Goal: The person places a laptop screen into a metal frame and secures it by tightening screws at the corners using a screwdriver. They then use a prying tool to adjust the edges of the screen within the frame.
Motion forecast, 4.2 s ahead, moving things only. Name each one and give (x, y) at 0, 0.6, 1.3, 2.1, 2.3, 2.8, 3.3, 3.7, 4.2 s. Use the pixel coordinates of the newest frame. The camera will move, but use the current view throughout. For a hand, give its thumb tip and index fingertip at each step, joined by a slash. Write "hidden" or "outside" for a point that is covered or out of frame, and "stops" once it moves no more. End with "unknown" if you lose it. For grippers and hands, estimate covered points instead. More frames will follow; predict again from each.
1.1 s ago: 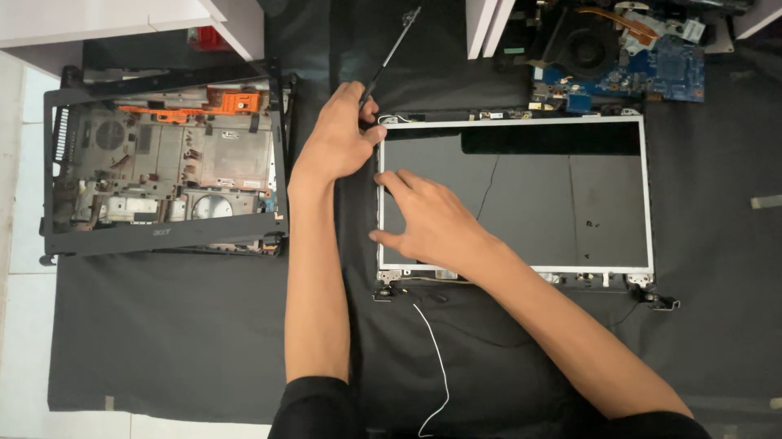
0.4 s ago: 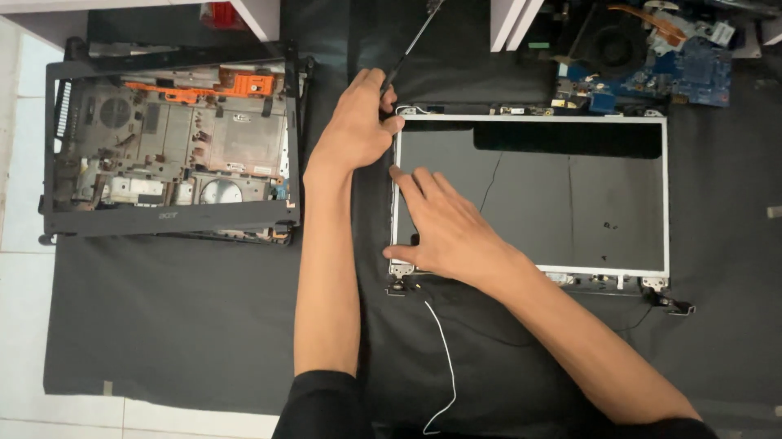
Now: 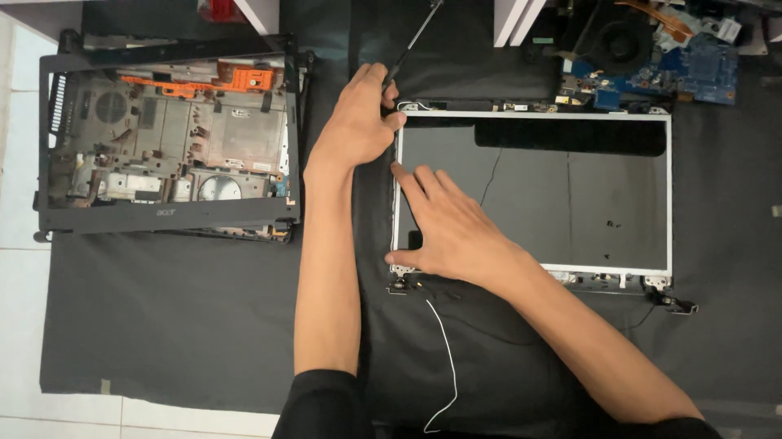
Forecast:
right hand: (392, 260)/(398, 165) (406, 272)/(394, 168) (406, 269)/(396, 175) (410, 274)/(384, 232) (412, 279)/(398, 265) (401, 273)/(393, 230) (405, 270)/(398, 223) (412, 271)/(398, 228) (391, 277)/(402, 229)

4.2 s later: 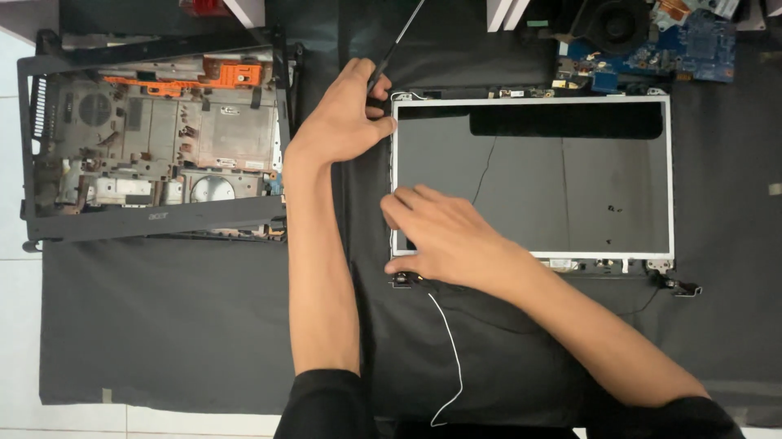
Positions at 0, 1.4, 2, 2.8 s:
black-handled screwdriver: (389, 56) (529, 201) (536, 180) (429, 148)
left hand: (390, 125)/(382, 92) (522, 208)/(524, 196) (519, 187)/(528, 162) (406, 157)/(418, 132)
right hand: (390, 276)/(399, 226) (706, 157)/(708, 142) (658, 177)/(656, 150) (560, 177)/(545, 175)

